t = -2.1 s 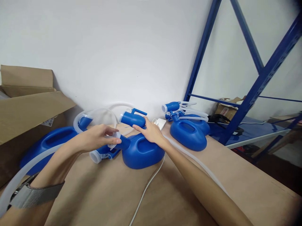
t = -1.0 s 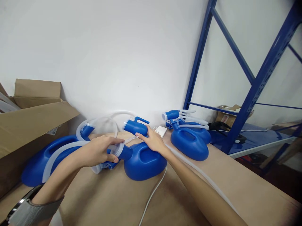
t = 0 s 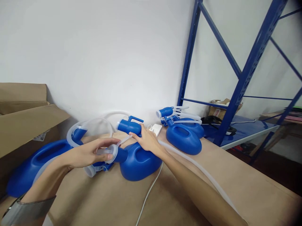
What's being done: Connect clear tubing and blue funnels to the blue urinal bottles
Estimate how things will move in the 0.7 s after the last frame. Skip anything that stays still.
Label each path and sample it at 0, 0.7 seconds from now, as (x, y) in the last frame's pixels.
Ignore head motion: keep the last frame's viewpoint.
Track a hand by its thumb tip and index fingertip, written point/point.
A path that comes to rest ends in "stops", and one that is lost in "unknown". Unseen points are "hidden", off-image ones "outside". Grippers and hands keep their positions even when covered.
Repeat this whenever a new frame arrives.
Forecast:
clear tubing with cap: (45, 167) (65, 156)
left hand: (113, 156)/(118, 142) (124, 141)/(124, 142)
right hand: (130, 132)/(138, 126) (127, 153)/(133, 126)

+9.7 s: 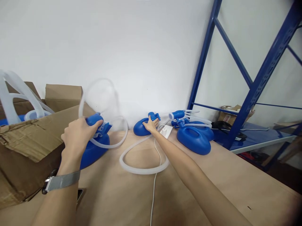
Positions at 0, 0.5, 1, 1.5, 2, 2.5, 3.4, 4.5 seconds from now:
blue funnel with handle: (153, 117) (156, 128) (161, 139) stops
clear tubing with cap: (143, 171) (161, 201) (194, 212) stops
blue funnel with handle: (96, 124) (121, 124) (148, 142) (141, 158) (139, 160) (139, 164) (127, 162) (138, 166)
clear tubing with cap: (97, 85) (100, 89) (117, 115) (114, 117) (111, 120) (114, 121) (98, 118) (91, 112)
round translucent lid: hidden hidden (149, 150) (142, 167) (144, 171) (142, 175) (152, 162) (160, 152)
white funnel rim ring: hidden hidden (150, 149) (143, 167) (145, 170) (143, 175) (130, 175) (147, 184)
left hand: (105, 119)/(93, 124) (125, 119)/(116, 122) (150, 141)/(143, 136) (139, 164)/(132, 171) (144, 169)/(132, 179) (134, 155)/(127, 153) (129, 154)/(131, 156) (143, 160)/(133, 158)
right hand: (143, 124)/(151, 116) (143, 125)/(144, 112) (152, 148)/(154, 149) (147, 172)/(153, 172) (150, 173)/(155, 179) (149, 183)/(152, 189) (157, 164)/(158, 162) (148, 177)/(146, 183)

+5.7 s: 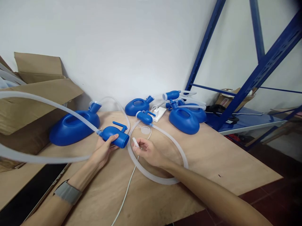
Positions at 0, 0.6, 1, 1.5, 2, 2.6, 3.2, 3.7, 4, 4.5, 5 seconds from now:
blue funnel with handle: (115, 136) (121, 146) (124, 151) (132, 150) (140, 151) (136, 152) (137, 153) (139, 151) (141, 156) stops
clear tubing with cap: (9, 95) (50, 105) (88, 114) (75, 96) (71, 96) (99, 112) (96, 114) (99, 113) (111, 119) (107, 120) (95, 117)
white funnel rim ring: (136, 144) (144, 139) stops
left hand: (119, 134)/(112, 131) (122, 139)/(121, 135) (128, 141)/(127, 136) (124, 135)/(122, 132) (118, 131)/(125, 129) (121, 135)/(124, 143) (114, 130)/(115, 137) (121, 147)/(126, 136) (122, 146)/(128, 139) (122, 145)/(116, 147) (121, 146)/(123, 140)
right hand: (131, 148)/(132, 149) (137, 142)/(138, 144) (131, 150)/(128, 135) (130, 150)/(136, 126) (142, 139)/(129, 140) (136, 155)/(126, 144) (137, 152)/(128, 145) (139, 148)/(129, 149) (140, 153)/(131, 153) (137, 159)/(128, 152) (138, 156)/(129, 146)

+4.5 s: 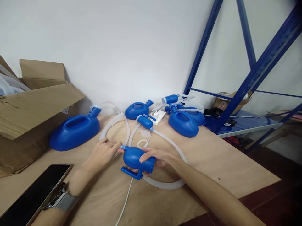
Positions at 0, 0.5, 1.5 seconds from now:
blue funnel with handle: (138, 160) (139, 160) (142, 147)
clear tubing with cap: (109, 124) (96, 121) (52, 128)
left hand: (123, 148)/(117, 150) (122, 150)/(124, 143) (129, 154)/(126, 153)
right hand: (138, 162)/(129, 155) (139, 159)/(130, 149) (140, 156)/(146, 138)

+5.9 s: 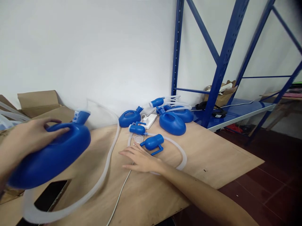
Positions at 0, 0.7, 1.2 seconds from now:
blue urinal bottle: (53, 153) (96, 171) (100, 173)
clear tubing with cap: (92, 191) (33, 185) (27, 172)
left hand: (69, 123)/(58, 122) (98, 146)/(96, 144) (103, 149)/(102, 146)
right hand: (123, 168)/(119, 153) (103, 135)/(98, 134) (92, 136)/(92, 136)

